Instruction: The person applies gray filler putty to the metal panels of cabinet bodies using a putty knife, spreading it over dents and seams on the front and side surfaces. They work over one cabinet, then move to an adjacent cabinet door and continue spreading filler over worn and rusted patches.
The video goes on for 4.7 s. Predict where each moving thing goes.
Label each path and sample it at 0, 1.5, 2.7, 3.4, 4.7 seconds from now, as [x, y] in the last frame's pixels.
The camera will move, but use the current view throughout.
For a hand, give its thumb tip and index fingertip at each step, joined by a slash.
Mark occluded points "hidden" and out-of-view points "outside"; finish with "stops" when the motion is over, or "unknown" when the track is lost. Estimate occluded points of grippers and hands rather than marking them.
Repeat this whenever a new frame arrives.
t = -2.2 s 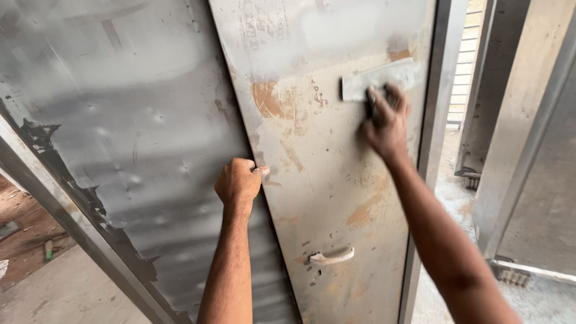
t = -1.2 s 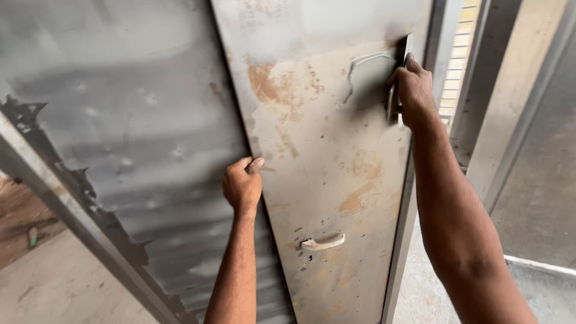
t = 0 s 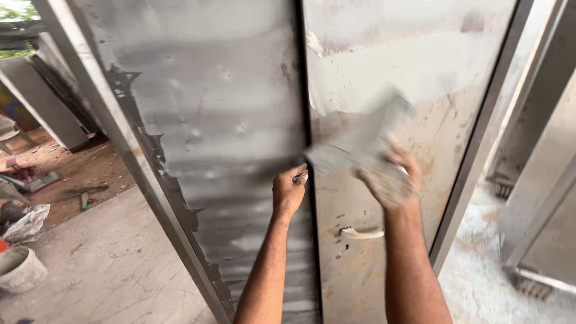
wide putty knife: [367, 140] [347, 75] [378, 81] [492, 60] [458, 125]
rust-patched metal cabinet door: [383, 171] [393, 165] [380, 167] [379, 157] [375, 162]
left hand: [307, 173]/[304, 162] [308, 167]/[311, 164] [313, 188]/[305, 197] [313, 190]/[308, 188] [314, 196]/[303, 195]
right hand: [384, 154]/[372, 134] [345, 84]/[338, 84] [369, 131]/[362, 97] [474, 75]/[480, 59] [453, 143]/[462, 117]

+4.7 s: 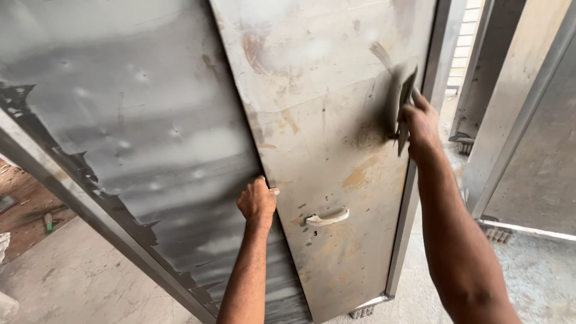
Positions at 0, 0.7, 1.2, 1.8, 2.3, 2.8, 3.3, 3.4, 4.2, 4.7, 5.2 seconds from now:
wide putty knife: [407, 97] [328, 115] [264, 133] [351, 191] [423, 96] [362, 97] [252, 132] [266, 165] [368, 164] [370, 184] [392, 162]
rust-patched metal cabinet door: [333, 144] [344, 149] [343, 162] [344, 151] [339, 156] [336, 158] [346, 156] [350, 156] [329, 151] stops
left hand: [276, 188]/[266, 188] [279, 192]/[272, 198] [285, 207]/[284, 193] [280, 194]/[273, 184] [275, 187]/[268, 184] [278, 188]/[272, 187] [282, 192]/[280, 190] [283, 191]/[281, 187] [244, 138]/[247, 134] [253, 138]/[247, 139] [249, 131]/[247, 151]
right hand: [403, 116]/[410, 88] [306, 127]/[331, 111] [230, 142]/[265, 119] [361, 189]/[359, 171] [413, 111]/[428, 84] [360, 114]/[360, 98] [255, 150]/[256, 137] [266, 150]/[261, 141] [374, 195]/[357, 173] [366, 211]/[359, 187] [386, 172]/[392, 152]

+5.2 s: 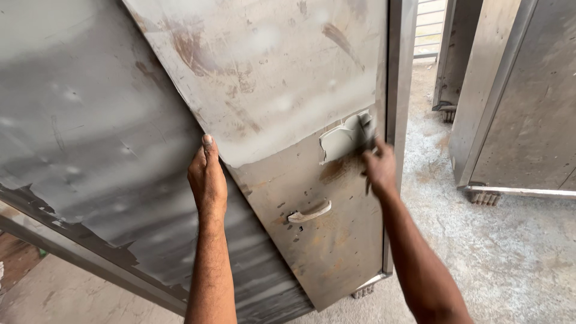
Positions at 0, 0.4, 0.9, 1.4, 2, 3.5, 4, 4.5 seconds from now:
wide putty knife: [370, 146] [345, 142] [267, 182] [282, 216] [387, 117] [352, 232] [416, 230] [417, 239]
curved metal door handle: [311, 213] [311, 213] [311, 213] [311, 213] [311, 213] [311, 213] [321, 208] [323, 211]
rust-patched metal cabinet door: [301, 144] [303, 151] [318, 159] [314, 159] [311, 150] stops
left hand: [209, 136]/[215, 156] [219, 140]/[225, 158] [217, 140]/[226, 138] [219, 137]/[222, 138] [219, 132]/[218, 145] [254, 226]/[261, 228] [307, 207]/[303, 211] [308, 207]/[306, 208]
right hand: [364, 157]/[369, 136] [338, 162]/[348, 143] [241, 199]/[266, 177] [279, 232]/[289, 212] [381, 139]/[390, 107] [363, 250]/[354, 226] [415, 259]/[429, 219] [417, 263]/[429, 228]

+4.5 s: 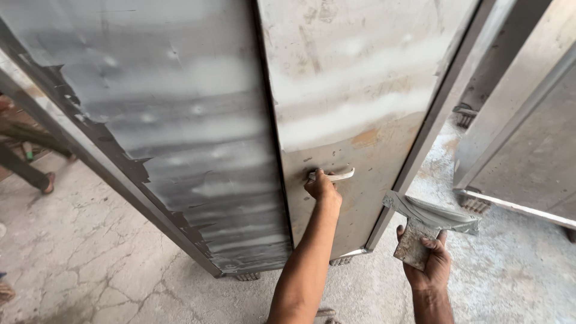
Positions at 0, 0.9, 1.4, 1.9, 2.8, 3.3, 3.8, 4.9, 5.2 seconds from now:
wide putty knife: [426, 221] [376, 179] [376, 150] [389, 156] [360, 155] [298, 169] [341, 189] [288, 171] [300, 207]
curved metal door handle: [336, 176] [287, 189] [281, 159] [278, 176] [254, 179] [252, 175] [261, 180] [253, 174] [256, 181]
rust-patched metal cabinet door: [347, 117] [352, 124] [347, 119] [347, 123] [341, 127] [343, 133] stops
left hand: [321, 169]/[317, 170] [263, 163]/[269, 155] [250, 132]/[255, 108] [253, 149]/[261, 148] [246, 151]/[253, 149] [258, 147]/[258, 154] [263, 147]/[267, 151] [264, 144]/[261, 154] [264, 151]/[264, 159]
right hand: [421, 242]/[438, 214] [380, 210]/[366, 188] [362, 172]/[359, 156] [374, 182]/[386, 158] [348, 174]/[362, 151] [278, 184]/[303, 165] [325, 199]/[343, 186] [283, 193]/[292, 171] [296, 222]/[303, 200]

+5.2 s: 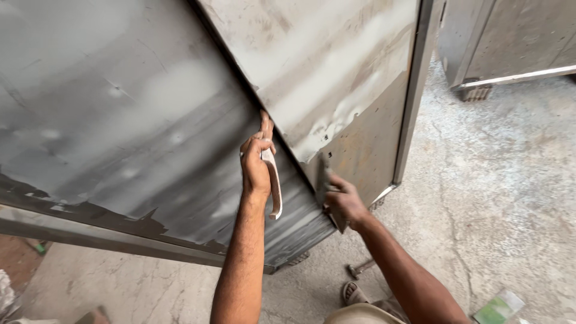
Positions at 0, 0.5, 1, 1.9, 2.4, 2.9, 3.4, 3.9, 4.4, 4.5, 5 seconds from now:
wide putty knife: [323, 180] [380, 152] [380, 145] [380, 141] [396, 115] [351, 146] [371, 147] [375, 119] [323, 172] [331, 175] [315, 167]
curved metal door handle: [274, 180] [297, 196] [298, 210] [307, 221] [300, 218] [297, 225] [298, 221] [292, 223] [290, 213] [288, 214] [286, 206]
rust-patched metal cabinet door: [337, 90] [333, 91] [323, 102] [319, 106] [318, 103] [316, 111] [320, 111] [318, 110] [333, 104] [332, 103] [337, 107]
left hand: [264, 144]/[268, 153] [278, 172]/[282, 163] [280, 187]/[283, 191] [287, 199]/[292, 200] [277, 195]/[283, 192] [277, 197]/[281, 191] [278, 195]/[283, 188] [274, 195]/[278, 189] [276, 184]/[280, 187] [276, 183]/[281, 185] [281, 174]/[286, 177]
right hand: [327, 196]/[322, 173] [387, 177]/[373, 154] [388, 164]/[368, 154] [380, 155]/[370, 139] [392, 136]/[392, 115] [341, 165]/[345, 141] [365, 161]/[372, 137] [374, 140]/[372, 122] [330, 195]/[325, 172] [332, 197]/[329, 174] [302, 189]/[311, 165]

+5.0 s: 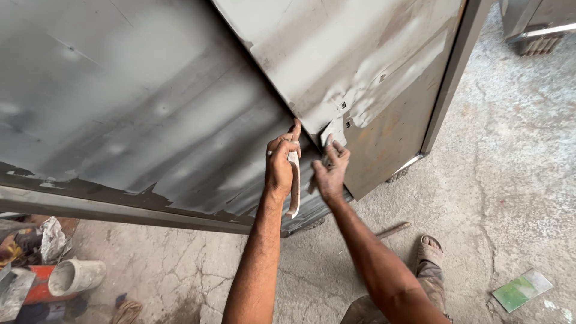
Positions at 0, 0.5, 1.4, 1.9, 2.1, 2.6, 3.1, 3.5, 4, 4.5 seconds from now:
wide putty knife: [331, 137] [352, 135] [424, 181] [410, 84] [403, 81] [427, 80] [430, 61] [376, 93] [321, 140] [389, 143]
curved metal door handle: [295, 182] [299, 183] [348, 214] [339, 188] [336, 185] [337, 183] [334, 182] [338, 181] [340, 188] [342, 190]
rust-patched metal cabinet door: [360, 67] [364, 64] [358, 76] [355, 83] [357, 99] [365, 109] [365, 105] [369, 108] [381, 114] [376, 112]
left hand: [291, 146]/[296, 150] [294, 145]/[298, 154] [343, 181]/[335, 183] [332, 167]/[323, 165] [331, 164]/[322, 165] [331, 157]/[324, 157] [334, 157]/[328, 157] stops
right hand: [315, 161]/[326, 135] [346, 157]/[355, 132] [429, 201]/[428, 174] [408, 117]/[396, 106] [397, 117]/[387, 101] [417, 102]/[427, 78] [422, 81]/[427, 51] [368, 113]/[375, 87] [305, 159]/[316, 132] [399, 137]/[395, 126]

